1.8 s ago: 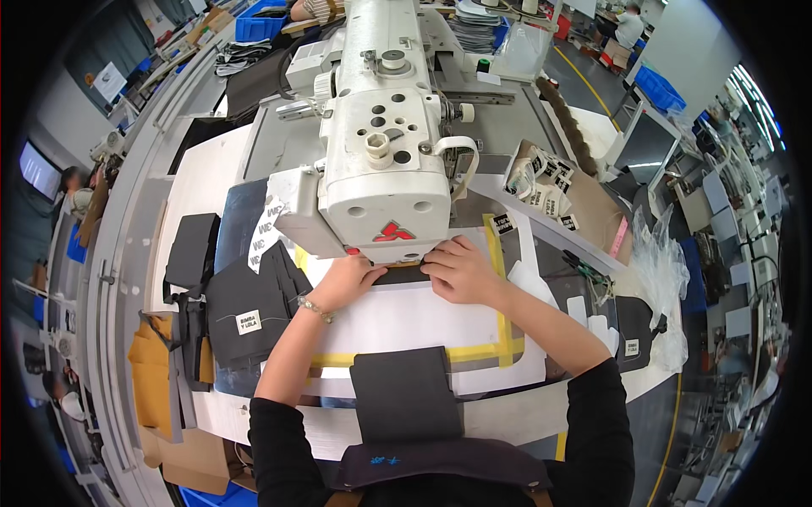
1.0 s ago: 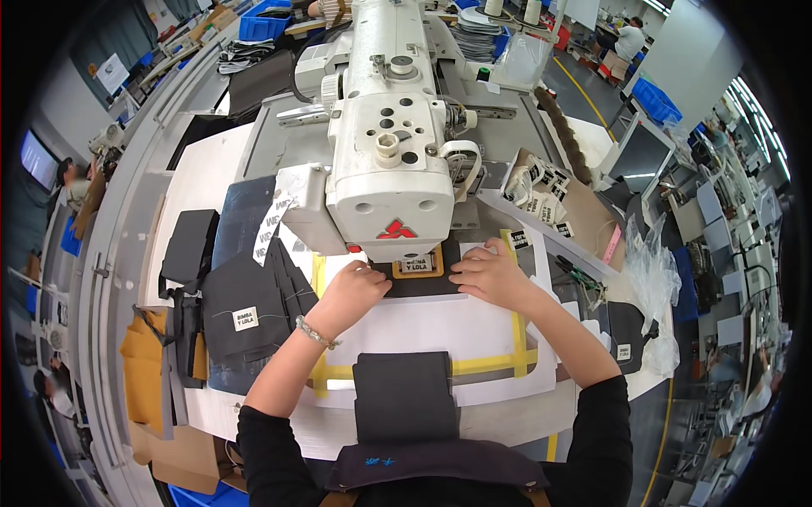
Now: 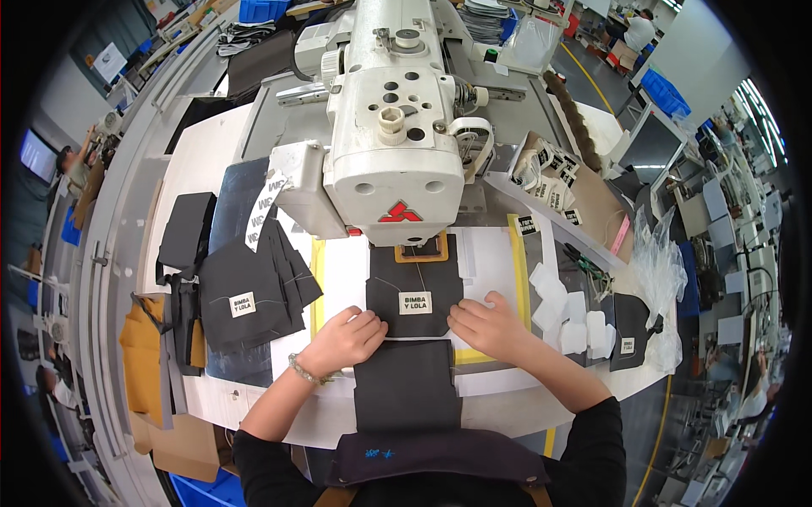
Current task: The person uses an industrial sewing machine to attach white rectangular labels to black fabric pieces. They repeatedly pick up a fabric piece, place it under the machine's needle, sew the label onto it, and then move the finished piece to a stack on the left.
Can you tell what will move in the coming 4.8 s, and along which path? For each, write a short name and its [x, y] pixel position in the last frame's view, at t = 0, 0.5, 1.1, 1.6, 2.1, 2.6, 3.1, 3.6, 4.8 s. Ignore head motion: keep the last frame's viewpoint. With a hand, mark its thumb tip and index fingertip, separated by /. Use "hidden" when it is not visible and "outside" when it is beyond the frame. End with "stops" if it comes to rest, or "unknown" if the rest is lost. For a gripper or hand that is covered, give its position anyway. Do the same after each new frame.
black fabric piece with white label: [414, 294] [413, 294] [413, 294] [411, 293] [412, 292] [381, 317] [379, 321] [379, 307] [240, 298]
green and black thread snips: [577, 257] [577, 257] [577, 257] [580, 261] [582, 265] [527, 275] [428, 272] [445, 263] [589, 271]
left hand: [372, 335]/[381, 325] [369, 337]/[382, 325] [364, 335]/[382, 325] [361, 333]/[381, 325] [365, 318]/[377, 312] [398, 377]/[414, 366] [400, 379]/[416, 367] [344, 312]/[344, 310] [222, 307]/[206, 288]
right hand: [465, 326]/[460, 322] [454, 336]/[449, 318] [490, 342]/[481, 321] [592, 287]/[595, 268] [591, 279]/[591, 264] [543, 284]/[531, 252] [438, 273]/[412, 259] [457, 269]/[442, 250] [588, 276]/[599, 267]

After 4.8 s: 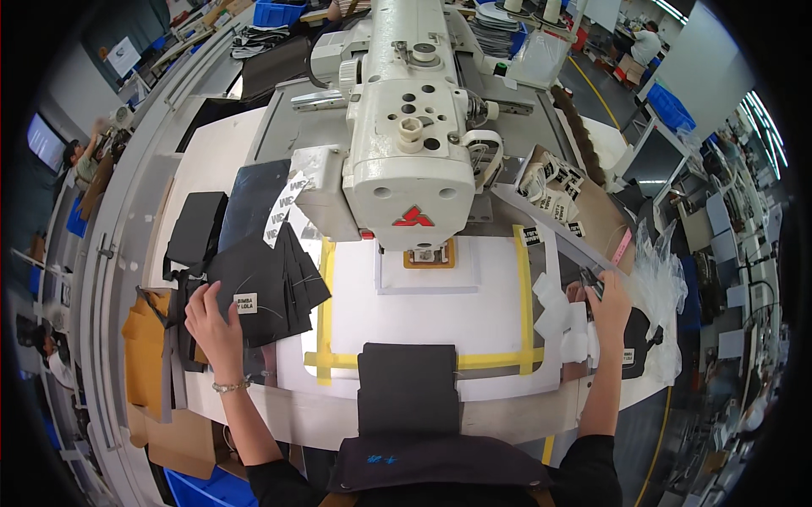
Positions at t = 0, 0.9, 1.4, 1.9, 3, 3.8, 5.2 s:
small white backing patch: [553, 300] [558, 312] [474, 336] [433, 304] [430, 261] [427, 257] [428, 254]
left hand: [229, 305]/[215, 284] [438, 322]/[446, 316] [454, 341]/[458, 293] [421, 310]/[424, 294] [427, 325]/[427, 275] [430, 312]/[420, 259] [418, 345]/[421, 314]
right hand: [590, 288]/[601, 279] [563, 318]/[571, 313] [479, 345]/[486, 340] [443, 310]/[446, 298] [439, 308]/[442, 274] [436, 301]/[438, 268] [464, 359]/[460, 339]

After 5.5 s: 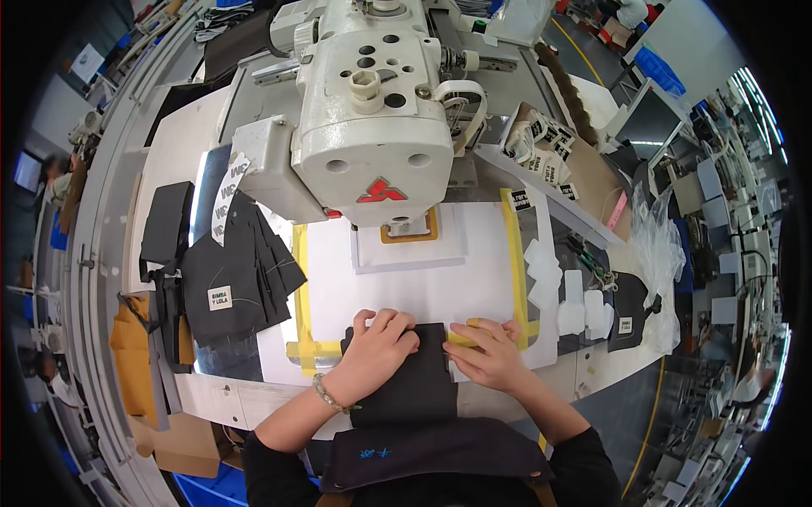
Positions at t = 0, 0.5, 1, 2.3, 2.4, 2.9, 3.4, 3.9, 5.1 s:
black fabric piece: [401, 374] [407, 379] [480, 262] [407, 237] stops
left hand: [410, 350]/[411, 345] [407, 356]/[410, 356] [473, 320]/[481, 303] [371, 269]/[366, 252] [369, 274]/[362, 258] [368, 276]/[361, 265] stops
right hand: [454, 357]/[449, 347] [461, 379]/[460, 356] [500, 288]/[509, 245] [444, 259]/[438, 246] [445, 259]/[438, 246] [455, 258]/[447, 243] [460, 264]/[453, 250] [451, 251]/[452, 228] [474, 268]/[463, 257]

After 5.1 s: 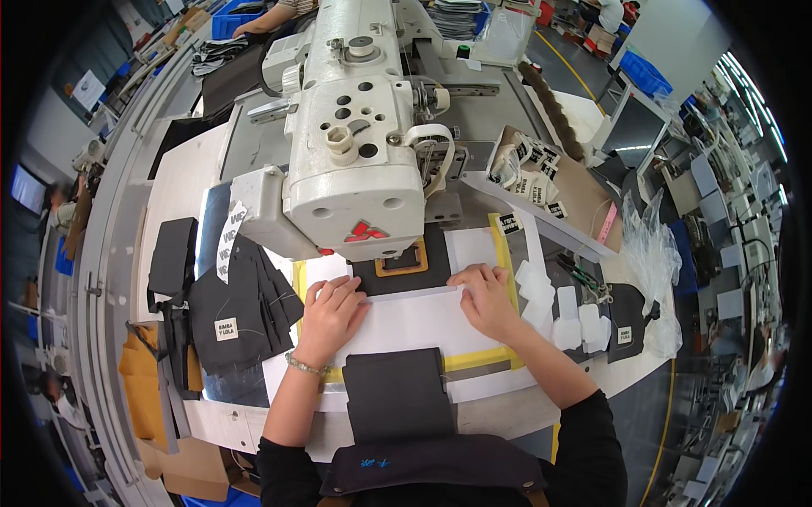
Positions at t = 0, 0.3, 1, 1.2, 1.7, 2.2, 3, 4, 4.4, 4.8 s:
white BIMBA Y LOLA label: [509, 224] [509, 224] [509, 224] [509, 224] [489, 233] [409, 288] [399, 260] [397, 258] [393, 263] [392, 263]
left hand: [364, 307]/[361, 297] [364, 307]/[363, 298] [361, 305]/[361, 299] [362, 305]/[362, 298] [365, 311]/[365, 297] [397, 297]/[400, 280] [396, 288]/[395, 273] [410, 304]/[404, 264] [395, 300]/[368, 256] [392, 302]/[369, 254]
right hand: [467, 293]/[455, 282] [469, 295]/[457, 285] [483, 261]/[482, 245] [517, 227]/[523, 210] [498, 235]/[496, 221] [421, 291]/[420, 284] [416, 265]/[415, 261] [413, 289]/[407, 258] [413, 291]/[396, 263] [416, 290]/[397, 264]

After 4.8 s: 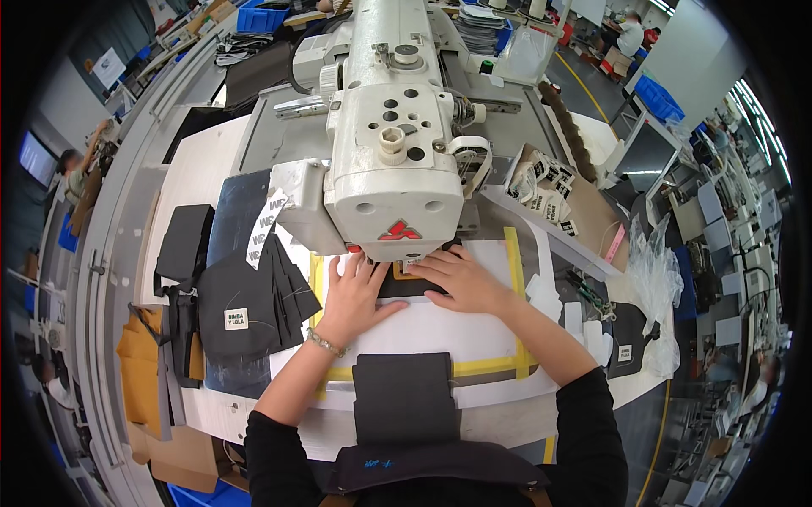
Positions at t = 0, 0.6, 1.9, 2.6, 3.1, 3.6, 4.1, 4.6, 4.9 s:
black fabric piece: [412, 275] [415, 275] [415, 276] [412, 267] [411, 266] [398, 272] [395, 275] [401, 282] [400, 282]
left hand: [405, 306]/[386, 257] [408, 305]/[388, 256] [409, 304]/[388, 256] [402, 290]/[385, 246] [400, 290]/[385, 249] [377, 301]/[358, 263] [370, 286]/[374, 274] [386, 284]/[402, 272] [384, 282]/[405, 270]
right hand: [429, 295]/[412, 269] [426, 289]/[414, 265] [433, 294]/[418, 272] [431, 277]/[415, 254] [428, 281]/[420, 257] [422, 294]/[408, 274] stops

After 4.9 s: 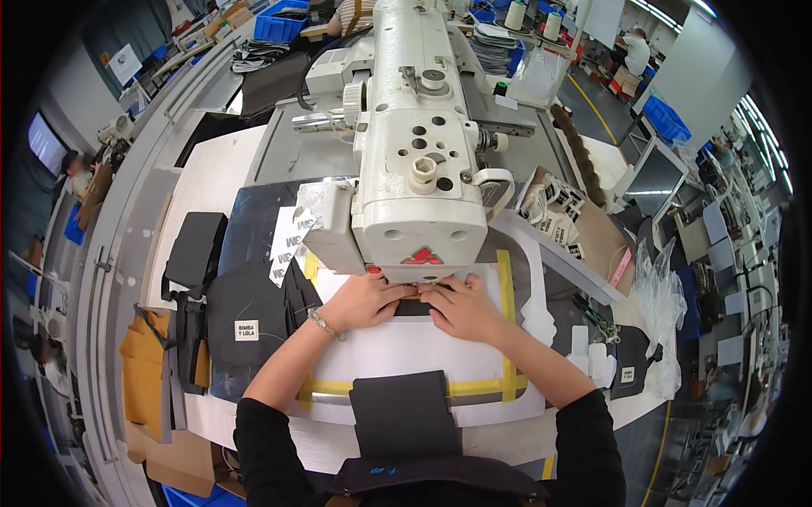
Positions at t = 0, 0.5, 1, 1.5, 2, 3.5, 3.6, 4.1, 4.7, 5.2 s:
black fabric piece: [412, 302] [413, 301] [409, 301] [408, 303] [407, 302] [426, 290] [427, 290] [422, 305] [423, 321] [423, 321]
white BIMBA Y LOLA label: hidden hidden hidden hidden hidden [428, 283] [428, 282] [423, 310] [421, 331] [421, 330]
left hand: [395, 300]/[416, 289] [398, 300]/[415, 291] [398, 301]/[408, 288] [399, 300]/[414, 288] [394, 301]/[410, 290] [382, 313]/[391, 291] [385, 312]/[391, 296] [385, 336]/[392, 328] [384, 355]/[388, 348] [384, 354]/[388, 347]
right hand: [433, 312]/[425, 299] [433, 312]/[426, 301] [433, 312]/[425, 301] [431, 313]/[423, 301] [428, 316]/[420, 305] [465, 314]/[461, 305] [466, 311]/[465, 299] [467, 330]/[467, 331] [475, 366]/[473, 345] [595, 318]/[603, 306]

